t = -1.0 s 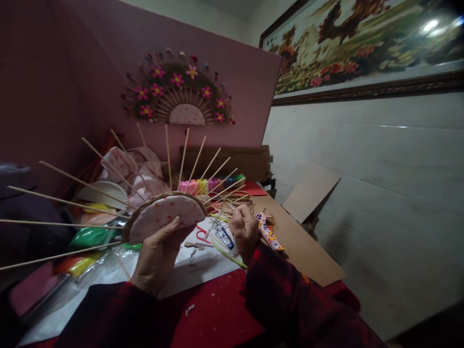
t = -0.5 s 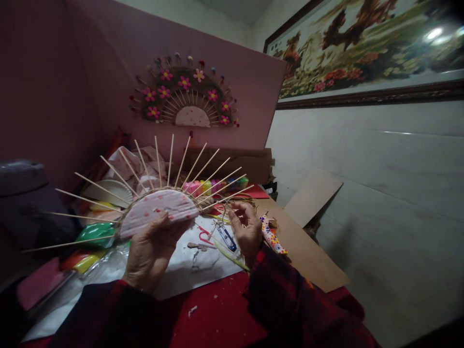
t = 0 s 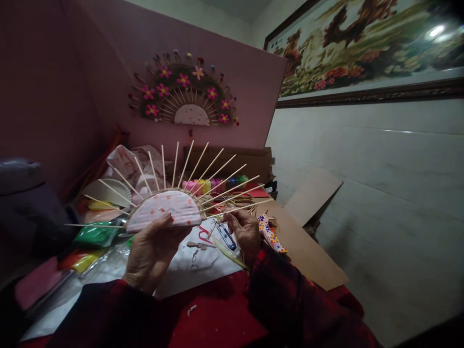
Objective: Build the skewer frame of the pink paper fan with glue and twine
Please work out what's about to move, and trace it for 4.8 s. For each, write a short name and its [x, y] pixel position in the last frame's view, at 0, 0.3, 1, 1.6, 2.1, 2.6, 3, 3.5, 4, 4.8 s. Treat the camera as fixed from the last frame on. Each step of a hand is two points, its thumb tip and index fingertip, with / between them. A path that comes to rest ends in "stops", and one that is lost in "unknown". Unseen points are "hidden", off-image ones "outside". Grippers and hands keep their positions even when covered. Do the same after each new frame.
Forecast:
pink paper fan with skewers: [165, 210] [163, 210] [144, 201] [147, 202] [150, 203] [161, 207] [174, 211] [187, 204] [198, 198] [184, 210]
left hand: [173, 215]/[174, 209] [170, 215]/[170, 211] [151, 203]/[151, 196] [155, 205]/[157, 200] [163, 206]/[168, 203] [172, 208]/[180, 206] [182, 210]/[193, 213] [230, 262]/[241, 269] unknown
right hand: [226, 214]/[222, 214] [225, 215]/[220, 215] [265, 212]/[260, 209] [249, 191]/[255, 198] [263, 166]/[255, 172] [204, 245]/[199, 227] [191, 218]/[192, 216] unknown

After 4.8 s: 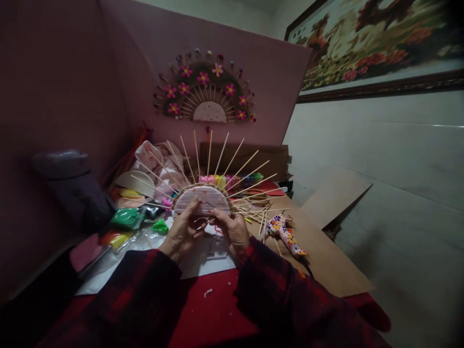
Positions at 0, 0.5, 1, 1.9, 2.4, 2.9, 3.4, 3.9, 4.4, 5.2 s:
pink paper fan with skewers: [202, 201] [203, 201] [209, 199] [209, 198] [223, 189] [227, 189] [211, 193] [189, 194] [151, 179] [154, 184]
jute twine strand: hidden hidden hidden hidden hidden hidden hidden hidden [220, 211] [229, 205]
left hand: [199, 199]/[205, 206] [206, 214]/[208, 211] [207, 209]/[204, 213] [206, 211]/[206, 216] [201, 212]/[200, 220] [200, 219]/[205, 219] [208, 208]/[209, 200] [197, 197]/[199, 196] [172, 184]/[166, 183] [169, 186]/[161, 185]
right hand: [215, 210]/[214, 208] [214, 210]/[214, 207] [219, 208]/[218, 205] [220, 206]/[221, 207] [234, 198]/[236, 199] [240, 196]/[240, 198] [227, 203]/[226, 202] [213, 213]/[213, 218] [228, 203]/[228, 217] [242, 201]/[237, 194]

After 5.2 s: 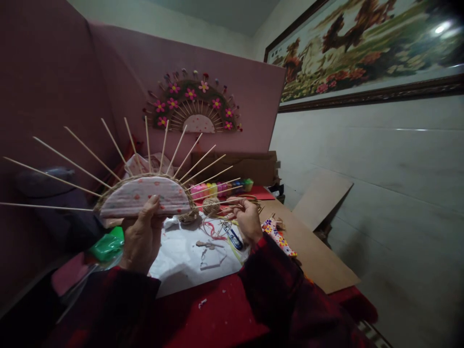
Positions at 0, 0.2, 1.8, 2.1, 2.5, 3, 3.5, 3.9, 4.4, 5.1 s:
pink paper fan with skewers: [145, 196] [146, 197] [128, 163] [175, 191] [170, 198] [165, 199] [168, 200] [166, 199] [170, 201] [165, 202]
jute twine strand: [221, 212] [220, 209] [233, 197] [223, 202] [217, 209] [214, 215] [216, 213] [214, 213] [217, 216] [213, 219]
left hand: [160, 197]/[152, 197] [160, 197]/[153, 197] [162, 171]/[150, 169] [184, 194]/[179, 190] [187, 198]/[186, 196] [186, 199]/[185, 196] [188, 199]/[188, 199] [186, 199]/[184, 197] [191, 201]/[190, 200] [196, 207]/[200, 204]
right hand: [233, 207]/[228, 201] [233, 203]/[230, 199] [259, 186]/[253, 186] [235, 201]/[225, 193] [229, 204]/[223, 206] [223, 214]/[224, 212] [224, 219]/[224, 217] [229, 218]/[228, 217] [231, 221]/[233, 220] [223, 225]/[223, 227]

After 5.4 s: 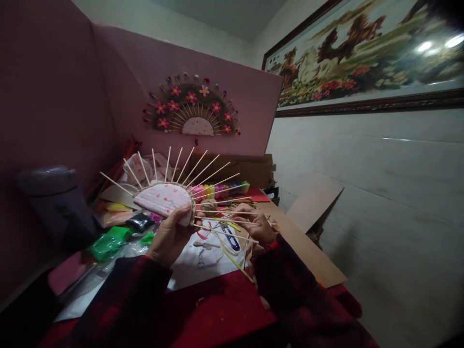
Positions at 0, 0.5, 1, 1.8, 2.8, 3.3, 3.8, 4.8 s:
pink paper fan with skewers: [165, 201] [158, 199] [163, 200] [174, 202] [179, 205] [178, 204] [175, 204] [165, 201]
jute twine strand: [218, 215] [231, 214] [225, 211] [218, 212] [221, 214] [218, 215] [216, 216] hidden
left hand: [191, 207]/[195, 207] [188, 205]/[191, 205] [188, 207]/[190, 207] [202, 220]/[209, 221] [206, 221]/[210, 226] [204, 220]/[219, 217] [201, 217]/[211, 212] [195, 214]/[204, 209]
right hand: [232, 218]/[233, 220] [253, 211]/[254, 217] [242, 209]/[242, 212] [226, 205]/[227, 212] [229, 205]/[230, 212] unknown

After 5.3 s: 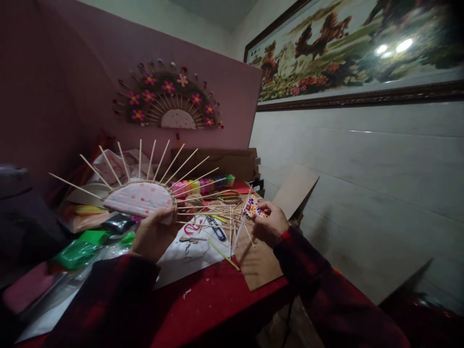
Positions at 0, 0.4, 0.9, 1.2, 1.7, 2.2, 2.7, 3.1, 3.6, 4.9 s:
pink paper fan with skewers: [140, 199] [138, 200] [140, 203] [137, 209] [152, 217] stops
floral patterned glue gun: [254, 209] [262, 205] [262, 207] [263, 207] [261, 209] [267, 204] [271, 203] [278, 201] stops
wooden skewer: hidden [247, 194] [248, 192] [248, 192] [242, 195] [244, 193] [247, 200] [236, 190] hidden hidden
left hand: [175, 208]/[185, 203] [174, 209]/[182, 204] [175, 212]/[177, 211] [169, 209]/[168, 210] [227, 207]/[234, 200] [227, 196]/[230, 202] [254, 211]/[255, 217] [229, 191]/[234, 193] [225, 198]/[226, 200] [241, 214]/[244, 217]
right hand: [253, 217]/[256, 211] [259, 207]/[257, 206] [255, 209]/[255, 208] [257, 210]/[255, 209] [254, 214]/[249, 212] [257, 209]/[255, 208] [263, 209]/[258, 208] [271, 206]/[268, 204] stops

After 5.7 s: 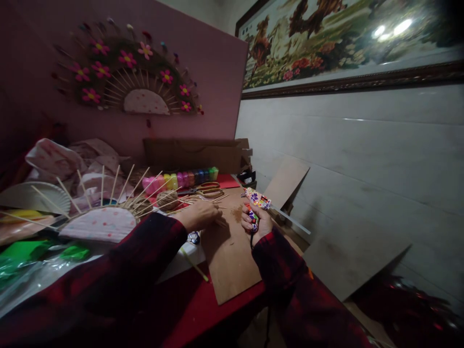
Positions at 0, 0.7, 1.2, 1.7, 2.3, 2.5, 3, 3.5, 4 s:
jute twine strand: hidden hidden hidden hidden hidden hidden [200, 207] [194, 201] [187, 174]
left hand: [213, 215]/[216, 220] [209, 202]/[211, 207] [200, 185]/[205, 187] [198, 188]/[202, 187] [208, 195]/[209, 194] [205, 198]/[206, 198] [202, 189]/[203, 192] [194, 188]/[194, 189] [181, 170]/[180, 170]

